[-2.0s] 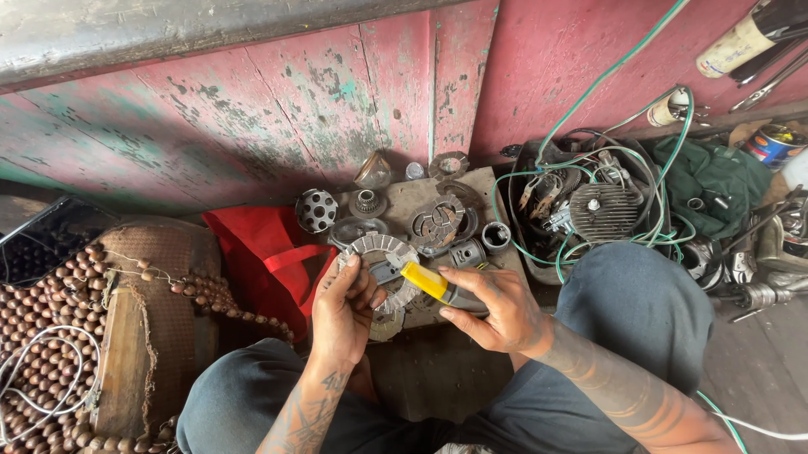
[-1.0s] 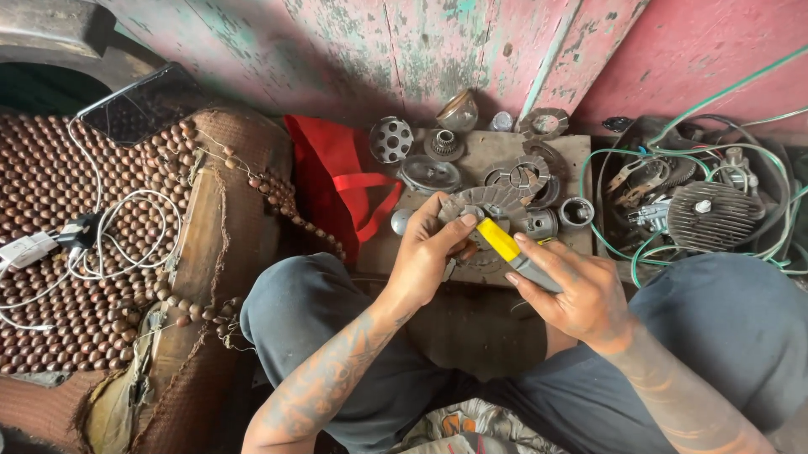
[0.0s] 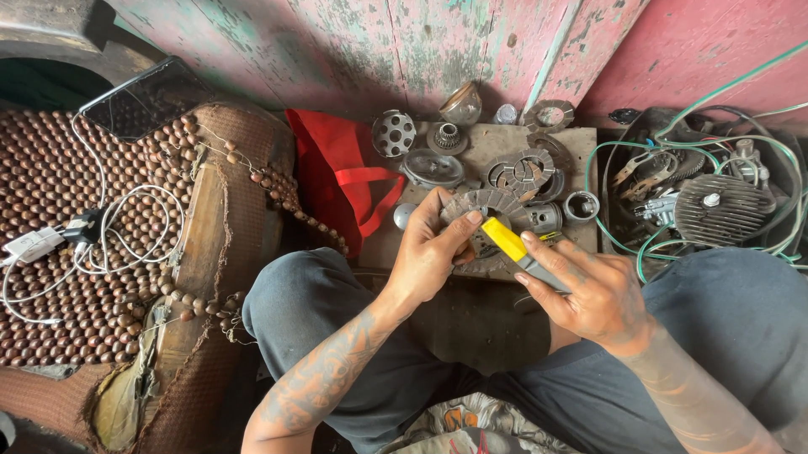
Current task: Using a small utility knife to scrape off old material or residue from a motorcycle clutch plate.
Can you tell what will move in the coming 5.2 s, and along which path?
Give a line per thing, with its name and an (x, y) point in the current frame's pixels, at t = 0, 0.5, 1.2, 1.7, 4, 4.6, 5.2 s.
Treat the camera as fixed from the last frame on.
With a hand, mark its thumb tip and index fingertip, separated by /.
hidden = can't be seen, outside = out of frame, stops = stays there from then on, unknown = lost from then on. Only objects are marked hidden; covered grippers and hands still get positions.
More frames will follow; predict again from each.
yellow and grey utility knife: (519, 251) (521, 252) (525, 245) (523, 254) (505, 240) (520, 244) (518, 252)
right hand: (527, 272)/(520, 237) (535, 271)/(523, 238) (528, 266)/(537, 231) (527, 274)/(532, 240) (512, 272)/(522, 227) (521, 267)/(531, 230) (523, 275)/(529, 237)

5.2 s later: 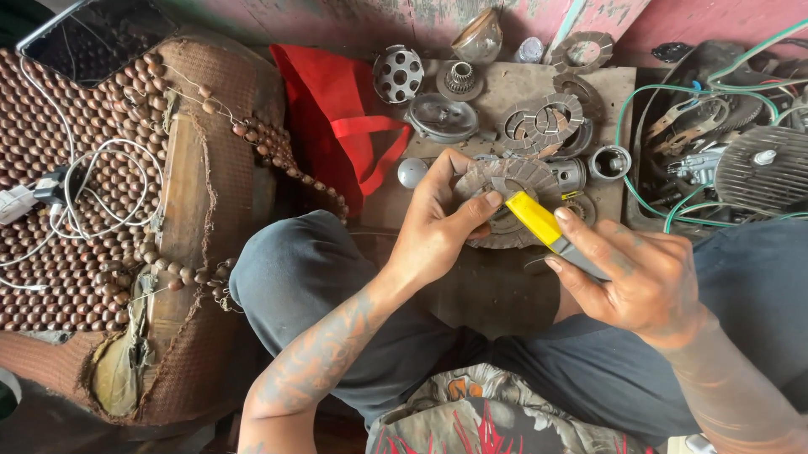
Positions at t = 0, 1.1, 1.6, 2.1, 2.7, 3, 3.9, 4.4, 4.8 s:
ring-shaped clutch plate with friction pads: (508, 202) (501, 220) (496, 208) (496, 215) (499, 208) (495, 214) (502, 205) stops
left hand: (497, 193)/(477, 191) (497, 198)/(468, 206) (496, 196)/(466, 198) (497, 195)/(457, 205) (495, 191)/(469, 198) (495, 190)/(457, 202) (493, 186)/(468, 194) stops

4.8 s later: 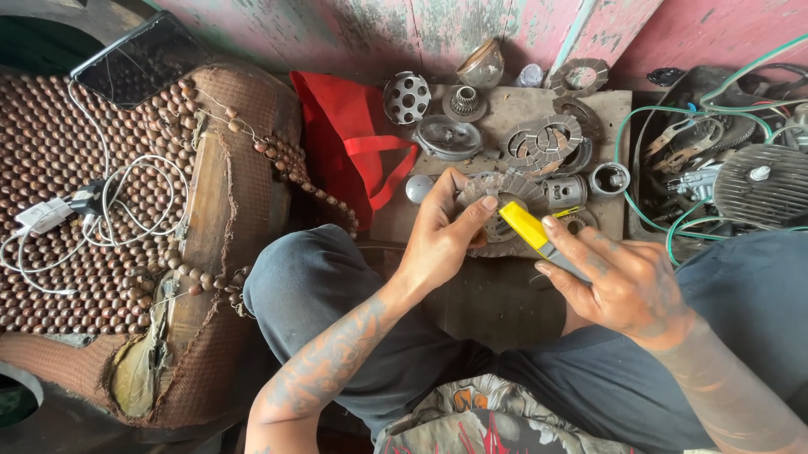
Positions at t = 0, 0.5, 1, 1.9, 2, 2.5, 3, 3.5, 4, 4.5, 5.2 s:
yellow and grey utility knife: (537, 238) (538, 236) (542, 235) (535, 235) (535, 236) (535, 237) (531, 241) (528, 235) (614, 181) (657, 184) (664, 182)
ring-shaped clutch plate with friction pads: (500, 213) (497, 214) (497, 218) (497, 219) (496, 220) (494, 222) (493, 217) (487, 220) (477, 218) (501, 207) (601, 215)
left hand: (492, 197)/(471, 207) (492, 195)/(462, 209) (494, 196)/(462, 212) (490, 198)/(470, 212) (488, 199)/(470, 212) (488, 198)/(458, 215) (483, 201)/(462, 214) (484, 196)/(453, 216) (457, 183)/(433, 214) (472, 190)/(468, 207) (564, 162)/(531, 192)
right hand: (539, 265)/(549, 222) (540, 261)/(552, 217) (545, 260)/(553, 217) (540, 259)/(547, 216) (540, 263)/(546, 217) (538, 263)/(547, 219) (533, 266)/(542, 221) (530, 261)/(542, 217) (621, 216)/(615, 181) (670, 193)/(643, 180) (638, 190)/(626, 202)

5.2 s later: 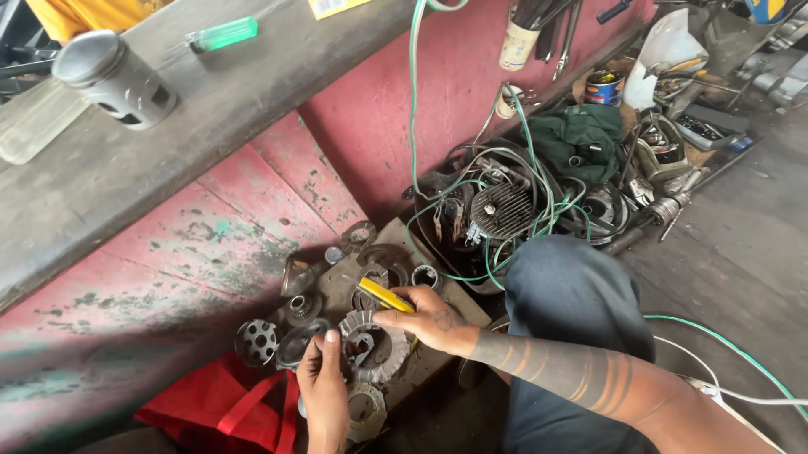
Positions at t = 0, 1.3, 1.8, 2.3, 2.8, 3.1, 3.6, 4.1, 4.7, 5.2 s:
yellow and grey utility knife: (388, 298) (393, 300) (410, 313) (416, 363) (443, 433) (453, 393) (408, 382) (345, 353) (343, 376) (353, 381)
ring-shaped clutch plate with friction pads: (374, 346) (390, 334) (398, 362) (399, 436) outside outside (358, 453) (288, 392) (286, 388) (297, 390)
right hand: (375, 316)/(384, 322) (388, 316)/(388, 319) (405, 335)/(406, 336) (410, 398)/(413, 392) outside/(426, 445) (426, 436)/(432, 407) (395, 407)/(420, 396) (359, 378)/(334, 326) (356, 386)/(331, 362) (366, 389)/(341, 366)

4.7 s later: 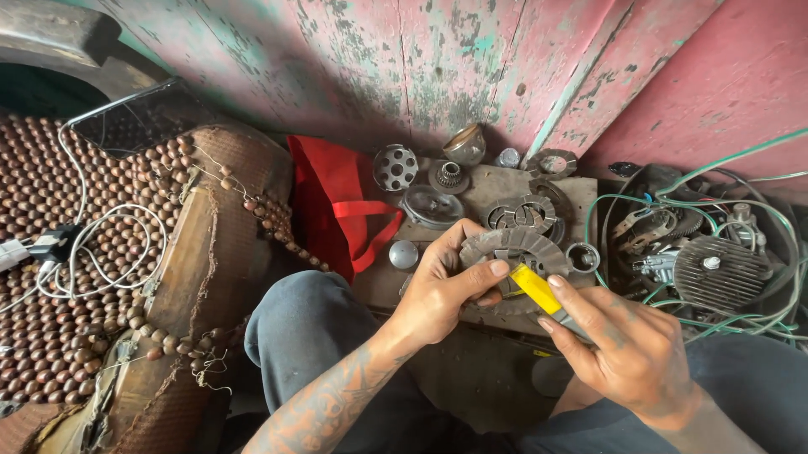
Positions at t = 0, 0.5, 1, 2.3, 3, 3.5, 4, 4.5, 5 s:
yellow and grey utility knife: (548, 301) (558, 317) (555, 319) (550, 320) (552, 311) (551, 320) (553, 317) (552, 321) (655, 285)
ring-shaped clutch plate with friction pads: (513, 267) (519, 279) (516, 288) (513, 289) (507, 293) (511, 292) (509, 295) (513, 297) (506, 278)
left hand: (503, 262)/(492, 258) (516, 279)/(497, 275) (514, 276)/(495, 284) (509, 279)/(491, 282) (509, 273)/(474, 291) (511, 280)/(493, 287) (511, 277)/(476, 296) (513, 282)/(493, 290) (485, 254)/(471, 280)
right hand: (545, 318)/(557, 282) (558, 332)/(566, 296) (552, 337)/(562, 298) (547, 340)/(557, 299) (548, 333)/(560, 292) (547, 341)/(558, 300) (550, 338)/(560, 296) (550, 345)/(560, 302) (644, 313)/(676, 269)

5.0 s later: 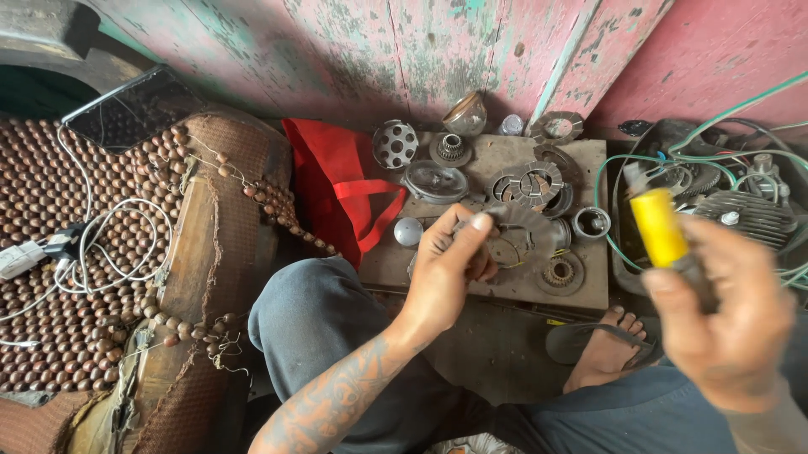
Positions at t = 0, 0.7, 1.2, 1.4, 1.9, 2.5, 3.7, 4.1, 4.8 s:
yellow and grey utility knife: (667, 242) (575, 285) (564, 292) (565, 293) (562, 293) (559, 292) (559, 290) (559, 282) (553, 278)
ring-shaped clutch plate with friction pads: (508, 243) (519, 251) (520, 259) (518, 258) (520, 260) (517, 263) stops
left hand: (485, 220)/(473, 249) (499, 236)/(489, 248) (510, 245)/(491, 248) (509, 245)/(488, 248) (516, 251)/(488, 254) (512, 247)/(484, 264) (512, 247)/(482, 261) (516, 239)/(481, 264) (510, 237)/(479, 260)
right hand: (656, 271)/(689, 223) (582, 315)/(589, 266) (569, 314)/(573, 275) (569, 315)/(573, 276) (568, 318)/(572, 277) (559, 317)/(568, 273) (560, 318)/(570, 274) (559, 307)/(570, 263) (553, 306)/(562, 264)

